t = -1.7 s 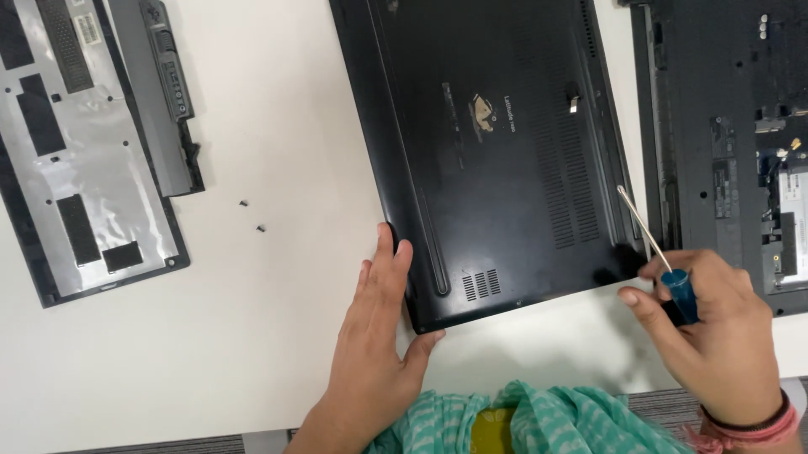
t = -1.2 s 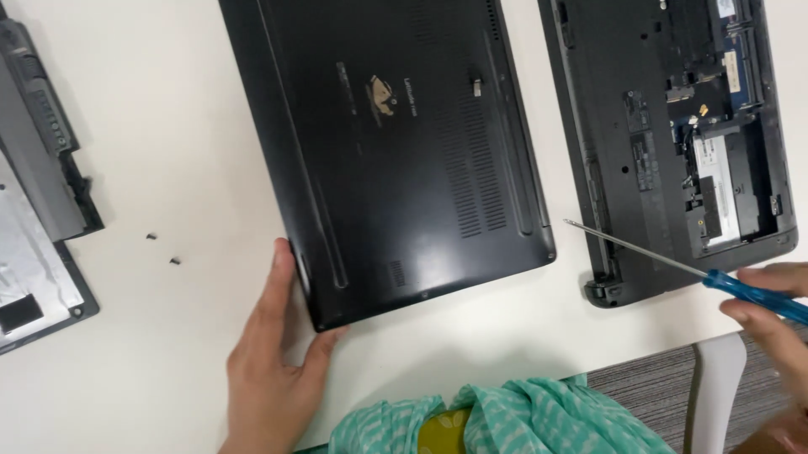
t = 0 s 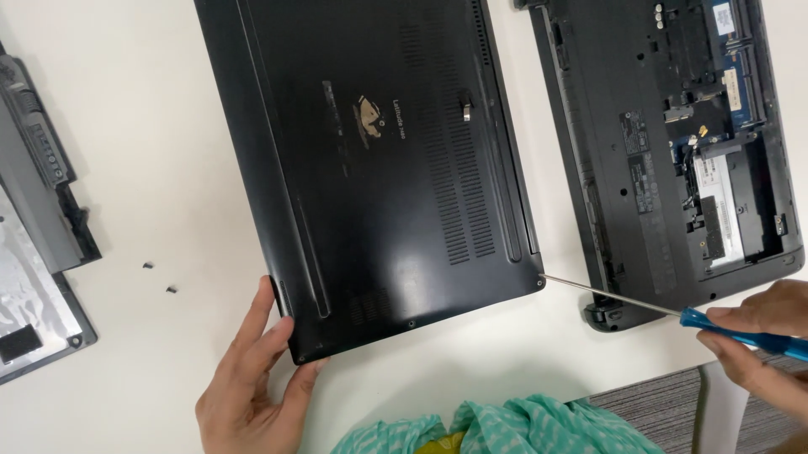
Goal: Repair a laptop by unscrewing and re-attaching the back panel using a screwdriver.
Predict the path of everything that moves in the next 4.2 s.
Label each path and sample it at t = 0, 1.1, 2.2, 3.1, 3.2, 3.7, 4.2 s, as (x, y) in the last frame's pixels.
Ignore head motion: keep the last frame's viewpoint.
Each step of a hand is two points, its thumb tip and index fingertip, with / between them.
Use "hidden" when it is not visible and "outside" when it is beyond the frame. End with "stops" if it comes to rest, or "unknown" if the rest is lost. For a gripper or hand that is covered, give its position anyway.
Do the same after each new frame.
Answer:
blue-handled screwdriver: (677, 314) (677, 323) (689, 302) (637, 298) (660, 309) (630, 310) (658, 311)
black Dell Latitude laptop: (372, 132) (378, 154) (383, 133) (376, 130) stops
left hand: (317, 360)/(290, 315) (310, 338)/(273, 288) (321, 346)/(278, 266) (322, 339)/(280, 270) (324, 336)/(277, 272) (319, 338)/(278, 270) (317, 343)/(275, 275)
right hand: (742, 364)/(716, 335) (737, 347)/(727, 334) (733, 331)/(701, 296) (677, 326)/(652, 287) (667, 345)/(669, 317) (697, 330)/(663, 297) (678, 397)/(663, 341)

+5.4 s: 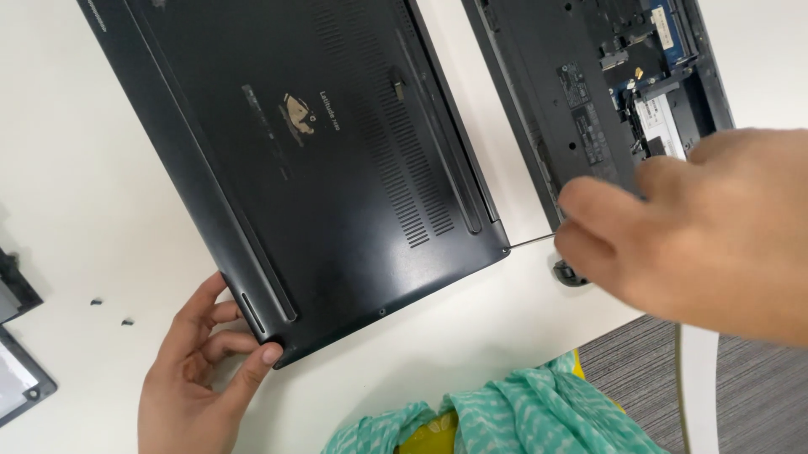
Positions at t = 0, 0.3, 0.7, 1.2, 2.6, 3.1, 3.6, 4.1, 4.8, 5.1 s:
blue-handled screwdriver: (587, 230) (609, 237) (571, 297) (582, 231) (623, 254) (653, 266) (625, 288) (619, 286) (618, 285) (566, 280)
black Dell Latitude laptop: (303, 126) (301, 127) (295, 127) (291, 131) (290, 134) (292, 126) (289, 115) (286, 118) (286, 115) (293, 116)
left hand: (274, 349)/(221, 284) (274, 347)/(219, 281) (274, 343)/(221, 279) (266, 347)/(217, 282) (344, 349)/(346, 303) (464, 314)/(482, 258) (455, 297)/(475, 243) (451, 296)/(473, 244) (451, 296)/(472, 239) (453, 282)/(472, 228)
right hand: (618, 248)/(609, 225) (614, 258)/(640, 235) (607, 342)/(596, 303) (593, 253)/(694, 245) (657, 281)/(638, 252) (687, 287)/(683, 264) (705, 309)/(669, 296) (677, 280)/(679, 276) (679, 289)/(684, 286) (586, 346)/(581, 321)

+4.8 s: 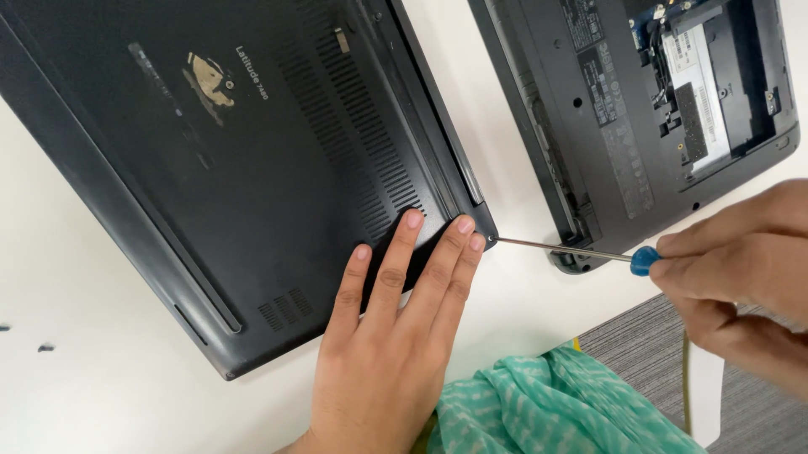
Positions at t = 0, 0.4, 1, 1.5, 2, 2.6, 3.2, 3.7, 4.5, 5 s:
blue-handled screwdriver: (634, 260) (588, 293) (624, 314) (570, 294) (579, 301) (583, 281) (589, 260) (576, 252) (594, 251) (613, 243)
black Dell Latitude laptop: (217, 92) (220, 95) (218, 104) (218, 104) (218, 104) (218, 104) (218, 104) (218, 104) (233, 101) (243, 98)
left hand: (446, 305)/(471, 236) (447, 295)/(471, 228) (548, 304)/(593, 282) (581, 330)/(626, 253) (592, 326)/(581, 287) (545, 287)/(554, 256) (577, 267)/(555, 251) (568, 264)/(529, 253) (467, 257)/(477, 209) (471, 249)/(478, 202)
right hand: (703, 263)/(710, 261) (611, 377)/(606, 348) (578, 399)/(635, 387) outside/(758, 397) (694, 448)/(786, 417) outside/(762, 349) outside/(757, 331) (674, 275)/(644, 236) (671, 282)/(610, 259) (649, 261)/(627, 240)

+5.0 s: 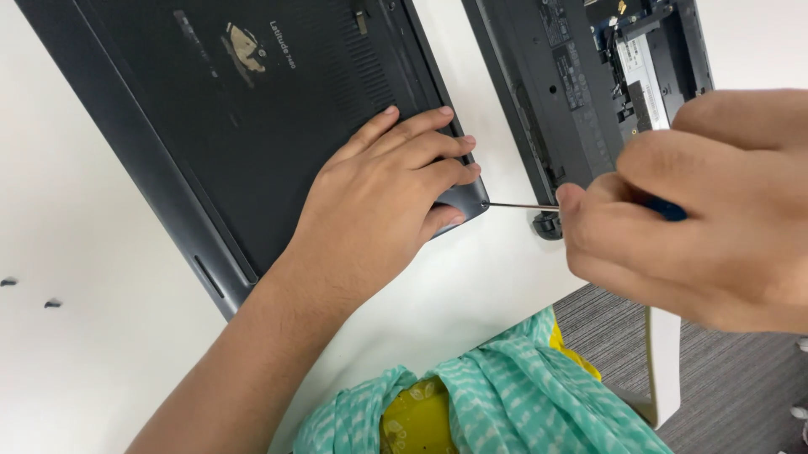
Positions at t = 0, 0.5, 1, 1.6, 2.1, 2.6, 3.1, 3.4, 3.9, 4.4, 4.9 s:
blue-handled screwdriver: (591, 207) (608, 198) (582, 220) (605, 192) (578, 213) (670, 171) (616, 249) (637, 270) (623, 260) (598, 241) (597, 216)
left hand: (461, 220)/(468, 176) (463, 217)/(469, 175) (463, 216)/(471, 169) (474, 240)/(476, 171) (460, 217)/(483, 154) (464, 233)/(484, 166) (478, 225)/(489, 163) (471, 218)/(482, 159) (474, 218)/(482, 153) (480, 219)/(487, 158) (478, 225)/(483, 156)
right hand: (622, 222)/(603, 202) (618, 222)/(646, 210) (677, 227)/(613, 219) (620, 227)/(621, 187) (606, 242)/(626, 227) (677, 184)/(654, 159) (648, 281)/(633, 240) (675, 304)/(668, 273) unknown

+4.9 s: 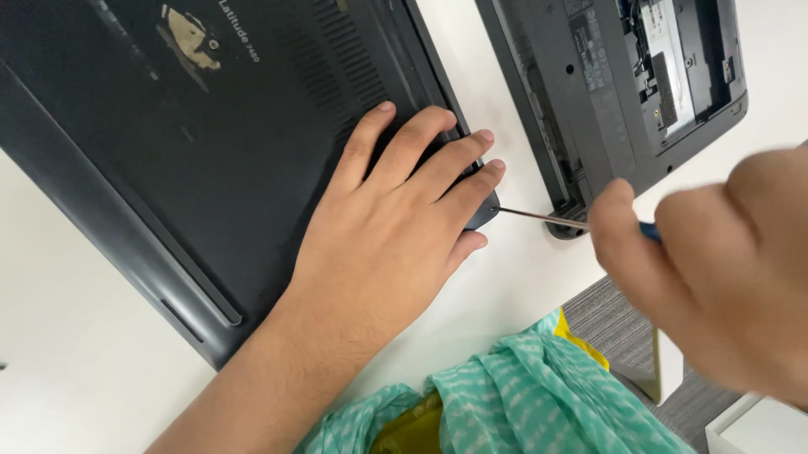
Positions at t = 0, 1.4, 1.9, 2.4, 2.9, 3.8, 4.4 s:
blue-handled screwdriver: (612, 230) (600, 164) (594, 172) (575, 187) (571, 219) (580, 196) (581, 188)
black Dell Latitude laptop: (196, 53) (168, 47) stops
left hand: (482, 245)/(491, 166) (594, 203)/(595, 154) (599, 211)/(583, 160) (598, 245)/(586, 179) (569, 248)/(590, 199) (595, 254)/(588, 181) (586, 249)/(597, 177)
right hand: (662, 250)/(611, 201) (674, 190)/(663, 163) (623, 182)/(633, 169) (601, 178)/(636, 165) unknown

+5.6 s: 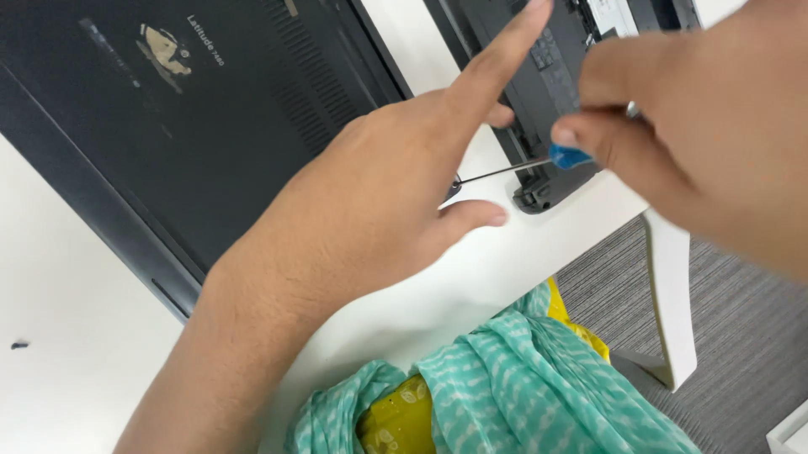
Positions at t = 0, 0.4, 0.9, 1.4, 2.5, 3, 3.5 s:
blue-handled screwdriver: (558, 156) (682, 135) (576, 220) (560, 237) (589, 239) hidden hidden
black Dell Latitude laptop: (172, 61) (157, 90) (151, 86) (151, 95) (131, 144) (145, 136) (157, 132)
left hand: (517, 226)/(537, 18) (429, 213)/(441, 174) (439, 210)/(447, 161) (431, 242)/(438, 173) (402, 307)/(400, 271) (341, 309)/(374, 283) (374, 297)/(373, 276)
right hand: (574, 155)/(599, 135) (721, 121)/(709, 166) (630, 210)/(601, 218) (590, 236)/(594, 228) (641, 248)/(644, 236) unknown

